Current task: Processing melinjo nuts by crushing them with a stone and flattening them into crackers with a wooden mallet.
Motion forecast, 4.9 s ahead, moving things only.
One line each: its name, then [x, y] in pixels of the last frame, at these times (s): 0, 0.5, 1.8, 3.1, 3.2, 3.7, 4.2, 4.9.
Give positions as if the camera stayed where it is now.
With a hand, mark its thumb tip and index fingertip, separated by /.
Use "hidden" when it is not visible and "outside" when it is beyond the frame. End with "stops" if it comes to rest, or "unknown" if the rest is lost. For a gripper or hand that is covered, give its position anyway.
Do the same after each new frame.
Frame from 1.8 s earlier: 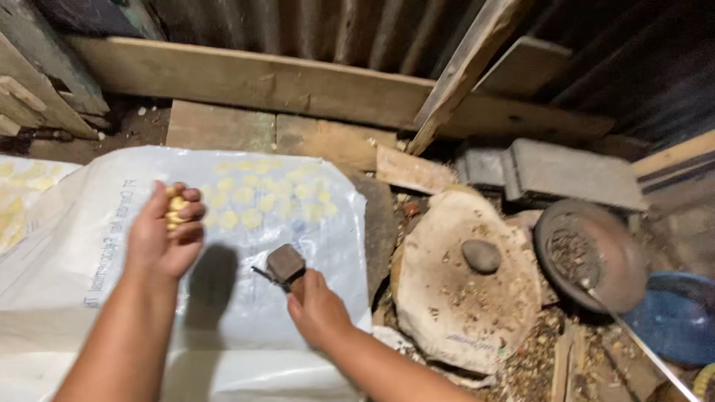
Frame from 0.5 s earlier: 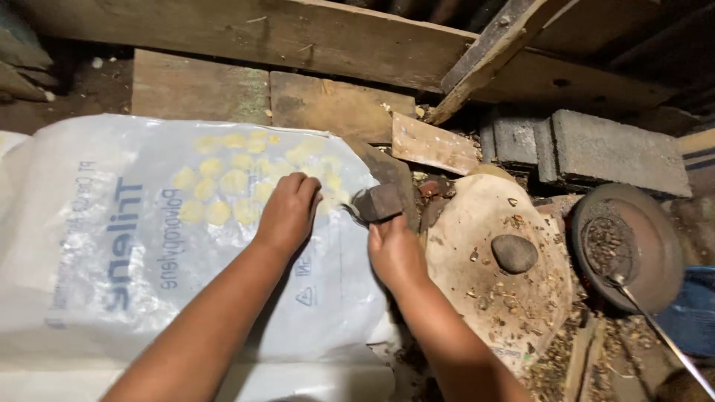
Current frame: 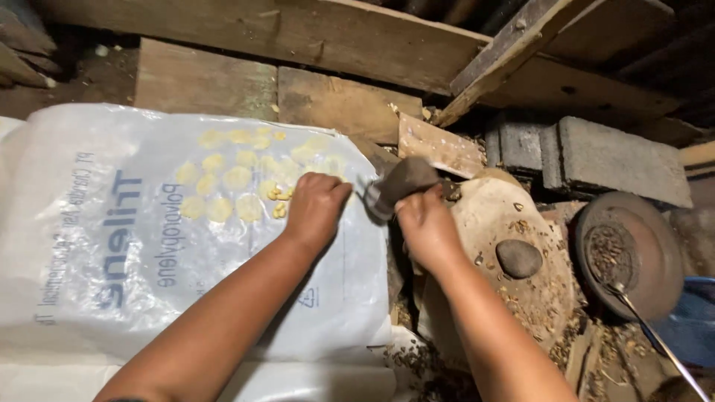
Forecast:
square-headed mallet with wooden handle: [404, 183] [397, 181] [386, 158] [388, 216] [385, 208] [363, 220] [359, 209] [347, 186]
left hand: [347, 193]/[351, 190] [311, 210]/[308, 195] [298, 200]/[298, 189] [300, 208]/[295, 204] [323, 224]/[320, 221] [311, 214]/[304, 194] [301, 222]/[300, 216] [280, 240]/[287, 230]
right hand: [404, 206]/[407, 211] [382, 212]/[398, 215] [379, 185]/[392, 191] [379, 241]/[396, 245] [376, 238]/[395, 239] [363, 248]/[388, 234] [350, 243]/[375, 237] [340, 222]/[366, 220]

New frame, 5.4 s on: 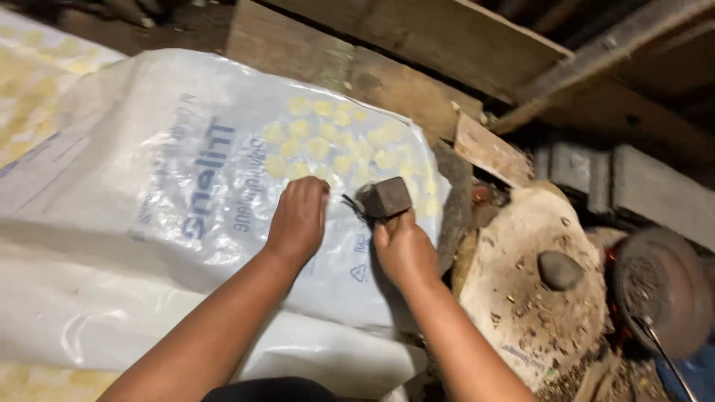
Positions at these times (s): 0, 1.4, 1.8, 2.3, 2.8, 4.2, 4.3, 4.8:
square-headed mallet with wooden handle: [385, 198] [373, 185] [464, 173] [396, 168] [370, 177] [367, 226] stops
left hand: [327, 196]/[330, 188] [312, 217]/[321, 206] [348, 204]/[343, 171] [304, 193]/[289, 165] [317, 195]/[289, 158] [307, 337]/[345, 330] [388, 399]/[409, 390] [477, 342]/[523, 316]
right hand: [378, 230]/[402, 221] [365, 215]/[389, 206] [421, 204]/[411, 235] [375, 203]/[400, 201] [369, 210]/[391, 194] outside outside outside

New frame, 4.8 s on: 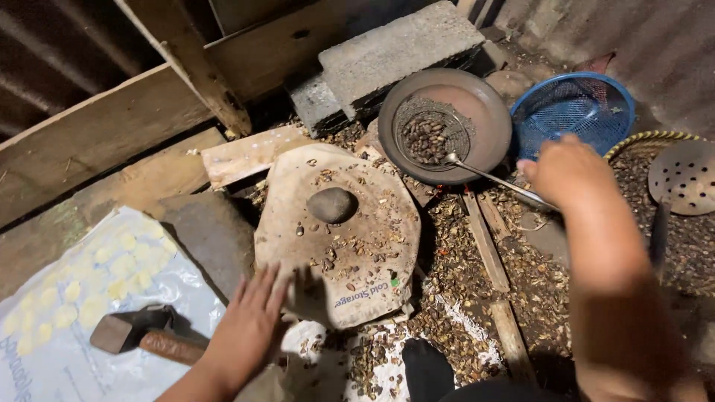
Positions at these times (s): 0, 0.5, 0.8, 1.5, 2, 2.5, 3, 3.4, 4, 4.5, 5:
round grey stone: [332, 205] [332, 205] [332, 205] [332, 205] [319, 203] [395, 248] [360, 236] [356, 233] [346, 237] [345, 243] [323, 236]
handful of dark roasted melinjo nuts: hidden hidden hidden [413, 147] [303, 252] hidden hidden hidden hidden hidden hidden
left hand: [286, 321]/[285, 272] [410, 320]/[403, 276] [383, 292]/[371, 255] [359, 246]/[353, 217] [295, 235]/[304, 233] [325, 256]/[327, 245] [321, 254]/[316, 245] [328, 257]/[325, 249] [313, 253]/[308, 248] [298, 264]/[292, 251] [296, 266]/[287, 258]
right hand: [521, 161]/[544, 154] [537, 210]/[528, 205] [483, 167]/[486, 169] [417, 146]/[415, 149] [318, 215]/[303, 181] [381, 246]/[380, 225] [351, 247]/[347, 223] [341, 242]/[340, 219] [325, 248]/[332, 227] [328, 254]/[330, 230] [308, 247]/[303, 222]

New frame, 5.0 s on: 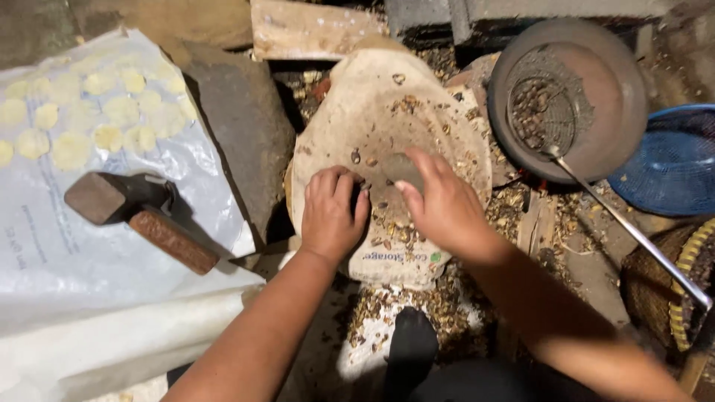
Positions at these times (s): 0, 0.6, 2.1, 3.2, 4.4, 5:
round grey stone: [402, 172] [379, 186] [391, 178] [390, 177] [369, 187] [373, 179]
left hand: [366, 194]/[358, 182] [368, 201]/[356, 176] [371, 209]/[357, 180] [368, 192]/[359, 181] [353, 195]/[345, 189] [343, 200]/[341, 184]
right hand: [402, 183]/[404, 150] [380, 200]/[376, 171] [394, 190]/[392, 159] [391, 195]/[391, 156] [373, 203]/[366, 172] [370, 192]/[377, 159]

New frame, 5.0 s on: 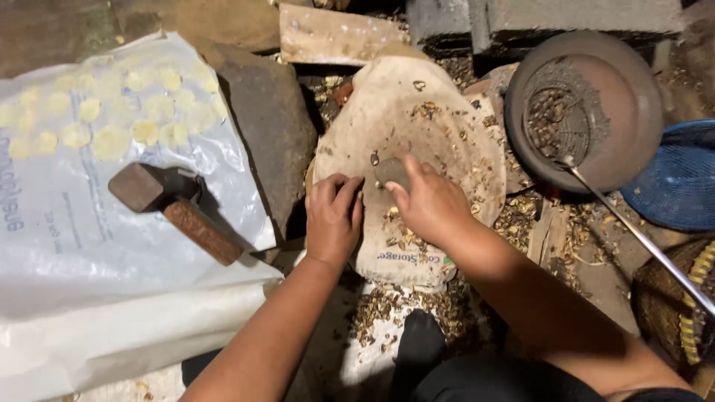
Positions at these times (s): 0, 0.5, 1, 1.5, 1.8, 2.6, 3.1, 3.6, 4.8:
round grey stone: [393, 175] [405, 177] [401, 175] [396, 186] [381, 176] [365, 185] [372, 165] [377, 178] [459, 152]
left hand: [362, 196]/[361, 180] [383, 190]/[376, 180] [363, 192]/[358, 183] [377, 182]/[365, 176] [356, 198]/[348, 177] [350, 200]/[339, 176] [352, 190]/[333, 160] [365, 200]/[322, 167] [352, 196]/[343, 170]
right hand: [390, 188]/[397, 157] [410, 194]/[412, 161] [399, 190]/[410, 163] [398, 206]/[386, 178] [382, 195]/[374, 162] [368, 204]/[360, 174] [371, 174]/[373, 147] [375, 195]/[370, 163] [409, 191]/[400, 182]

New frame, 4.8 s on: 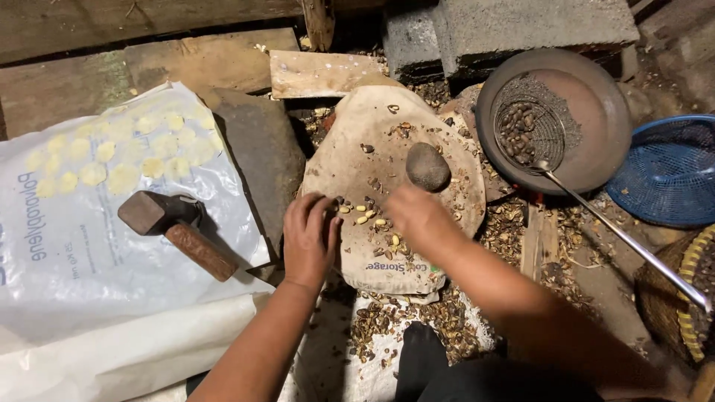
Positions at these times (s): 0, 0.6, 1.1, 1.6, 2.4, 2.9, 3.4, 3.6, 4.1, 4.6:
handful of yellow melinjo kernels: [364, 216] [364, 216] [364, 216] [364, 216] [374, 231] [379, 241] [376, 237] [372, 242] [388, 246] hidden
left hand: [339, 220]/[328, 196] [335, 218]/[336, 213] [341, 221]/[337, 218] [331, 222]/[319, 245] [352, 217]/[355, 216] [369, 220]/[388, 210] [364, 222]/[379, 208] [357, 219]/[381, 211] [384, 227]/[402, 217] [292, 212]/[303, 209]
right hand: [388, 211]/[380, 203] [373, 222]/[369, 220] [378, 204]/[375, 198] [372, 202]/[367, 193] [389, 252]/[390, 246] [417, 221]/[408, 219] [421, 230]/[420, 220] [418, 229]/[420, 219] [408, 242]/[406, 237] [388, 222]/[365, 186]

